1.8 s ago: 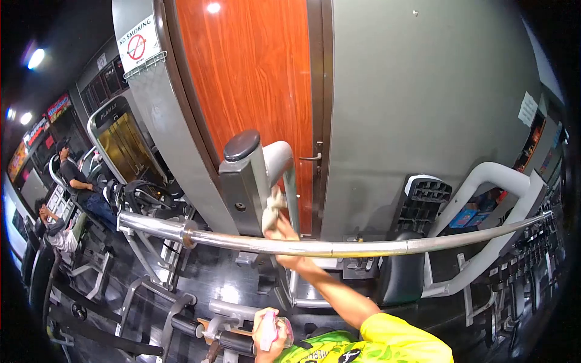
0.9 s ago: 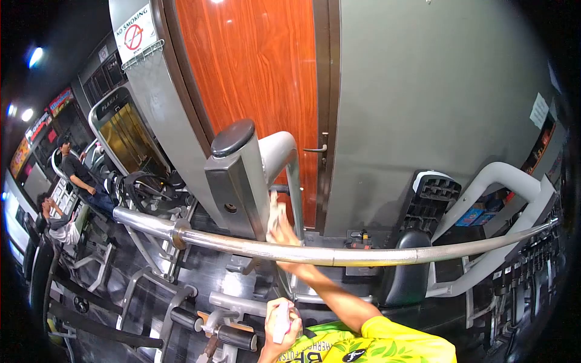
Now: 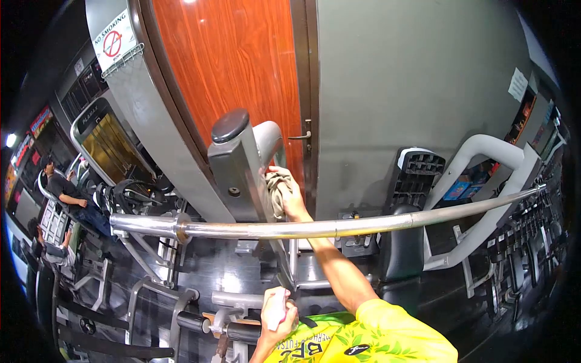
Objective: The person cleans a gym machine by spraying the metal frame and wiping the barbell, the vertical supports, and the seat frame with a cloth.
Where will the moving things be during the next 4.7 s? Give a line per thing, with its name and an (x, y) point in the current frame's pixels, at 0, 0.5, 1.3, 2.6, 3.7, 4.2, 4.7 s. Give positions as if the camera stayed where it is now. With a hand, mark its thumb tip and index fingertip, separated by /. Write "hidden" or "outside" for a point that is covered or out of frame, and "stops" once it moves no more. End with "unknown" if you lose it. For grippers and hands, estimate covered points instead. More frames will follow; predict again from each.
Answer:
beige cleaning cloth: (277, 188) (285, 246) (281, 254) (350, 283) (347, 266) (282, 252) (274, 202)
spray bottle with pink nozzle: (277, 309) (258, 314) (246, 320) (301, 303) (315, 314) (298, 322) (267, 326)
left hand: (293, 307)/(287, 293) (275, 313)/(271, 298) (263, 320)/(260, 308) (310, 298)/(305, 292) (321, 310)/(317, 308) (308, 316)/(303, 312) (279, 321)/(275, 316)
right hand: (276, 182)/(270, 170) (284, 241)/(281, 235) (282, 262)/(280, 247) (355, 283)/(355, 275) (351, 264)/(347, 254) (290, 270)/(279, 255) (279, 222)/(278, 206)

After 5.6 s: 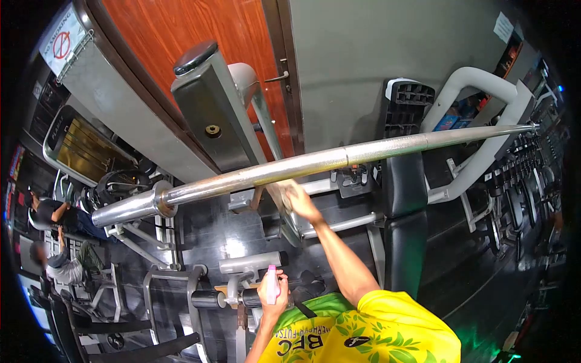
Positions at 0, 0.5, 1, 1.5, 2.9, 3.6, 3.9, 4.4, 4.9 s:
beige cleaning cloth: (285, 192) (281, 197) (296, 196) (300, 226) (294, 222) (279, 188) (274, 160) (299, 217) (300, 255)
spray bottle with pink nozzle: (272, 285) (288, 282) (291, 294) (315, 289) (317, 303) (313, 309) (314, 313) (303, 323) (304, 324)
left hand: (284, 279)/(281, 273) (298, 280)/(296, 272) (301, 289)/(298, 281) (321, 284)/(318, 276) (322, 298)/(319, 294) (319, 302)/(315, 299) (320, 306)/(316, 303) (310, 315)/(307, 313) (312, 316)/(307, 311)
right hand: (284, 191)/(280, 185) (288, 218)/(279, 201) (297, 202)/(292, 189) (305, 225)/(299, 212) (295, 229)/(288, 222) (280, 178)/(271, 172) (280, 170)/(266, 150) (300, 228)/(301, 215) (301, 252)/(298, 241)

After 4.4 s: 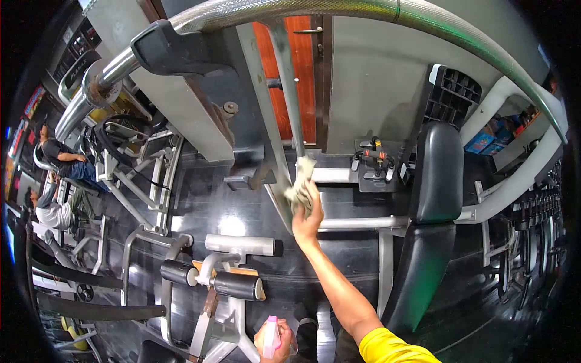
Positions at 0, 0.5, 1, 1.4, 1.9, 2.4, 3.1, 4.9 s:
beige cleaning cloth: (300, 188) (294, 245) (295, 203) (299, 216) (284, 171) (318, 270) (350, 283) (387, 214)
spray bottle with pink nozzle: (271, 337) (269, 340) (271, 348) (277, 350) (274, 341) (289, 303) (317, 262) (320, 261)
left hand: (282, 327)/(280, 324) (283, 332)/(279, 323) (280, 340)/(279, 340) (285, 345)/(284, 335) (285, 333)/(285, 324) (302, 303)/(299, 297) (326, 259)/(323, 257) (326, 262)/(327, 258)
right hand: (299, 204)/(304, 184) (296, 242)/(296, 226) (290, 215)/(295, 196) (300, 209)/(298, 199) (294, 172)/(285, 156) (325, 267)/(322, 261) (356, 282)/(354, 278) (384, 227)/(387, 212)

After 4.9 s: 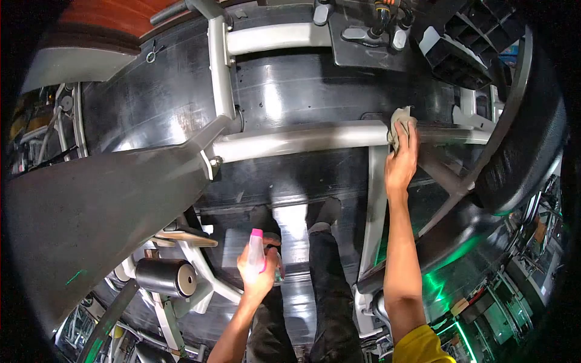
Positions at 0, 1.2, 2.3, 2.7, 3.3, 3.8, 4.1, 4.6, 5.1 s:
beige cleaning cloth: (399, 125) (353, 114) (226, 133) (386, 110) (230, 148) (384, 165) (369, 151) (260, 162) (335, 153)
spray bottle with pink nozzle: (259, 253) (249, 250) (239, 252) (239, 264) (237, 282) (233, 281) (227, 282) (227, 286) (235, 287)
left hand: (272, 250)/(272, 245) (264, 246)/(263, 240) (254, 243)/(254, 239) (254, 255)/(254, 250) (253, 272)/(253, 267) (248, 272)/(248, 267) (241, 274)/(240, 268) (241, 276)/(239, 271) (250, 279)/(249, 274)
right hand: (393, 152)/(400, 122) (363, 120)/(346, 116) (239, 139)/(230, 135) (386, 113)/(385, 111) (236, 182)/(227, 165) (393, 165)/(388, 156) (391, 145)/(378, 140) (277, 158)/(262, 152) (317, 161)/(340, 148)

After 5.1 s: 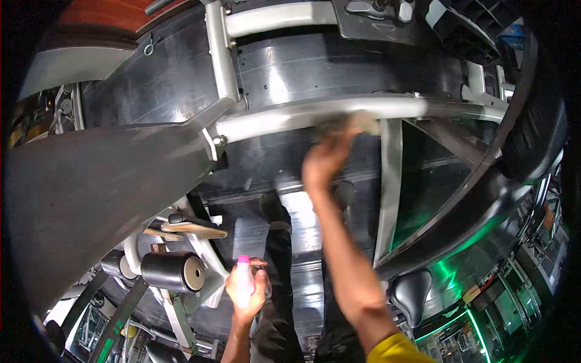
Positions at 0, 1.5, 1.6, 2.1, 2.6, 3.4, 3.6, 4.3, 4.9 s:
beige cleaning cloth: (350, 125) (417, 94) (415, 93) (331, 100) (340, 182) outside outside hidden hidden
spray bottle with pink nozzle: (245, 279) (258, 267) (257, 268) (259, 280) (310, 313) outside hidden hidden hidden
left hand: (261, 269)/(260, 263) (275, 253)/(273, 247) (274, 255)/(272, 249) (273, 269)/(273, 264) (320, 305)/(321, 301) outside unknown
right hand: (331, 134)/(354, 119) (410, 129)/(407, 96) (407, 119)/(404, 96) (321, 121)/(308, 105) (346, 183)/(336, 171) outside unknown

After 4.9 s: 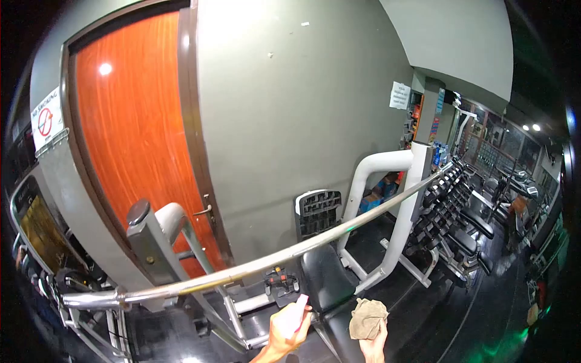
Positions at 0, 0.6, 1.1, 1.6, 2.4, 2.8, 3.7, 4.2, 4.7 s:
beige cleaning cloth: (368, 319) (326, 239) (348, 219) (351, 221) (277, 242) (348, 243) (296, 283) (325, 227) (302, 283)
spray bottle with pink nozzle: (293, 318) (280, 305) (274, 311) (271, 313) (266, 319) (262, 320) (262, 320) stops
left hand: (309, 313)/(306, 297) (296, 301)/(295, 295) (290, 312)/(286, 298) (285, 310)/(283, 302) (282, 315)/(277, 306) (278, 318)/(275, 310) (279, 318)/(274, 308) (280, 313)/(279, 312) (282, 317)/(277, 307)
right hand: (384, 316)/(376, 305) (319, 268)/(320, 251) (351, 242)/(345, 225) (359, 238)/(354, 221) (283, 260)/(271, 253) (348, 259)/(347, 250) (309, 276)/(301, 267) (324, 250)/(316, 235) (314, 279)/(308, 272)

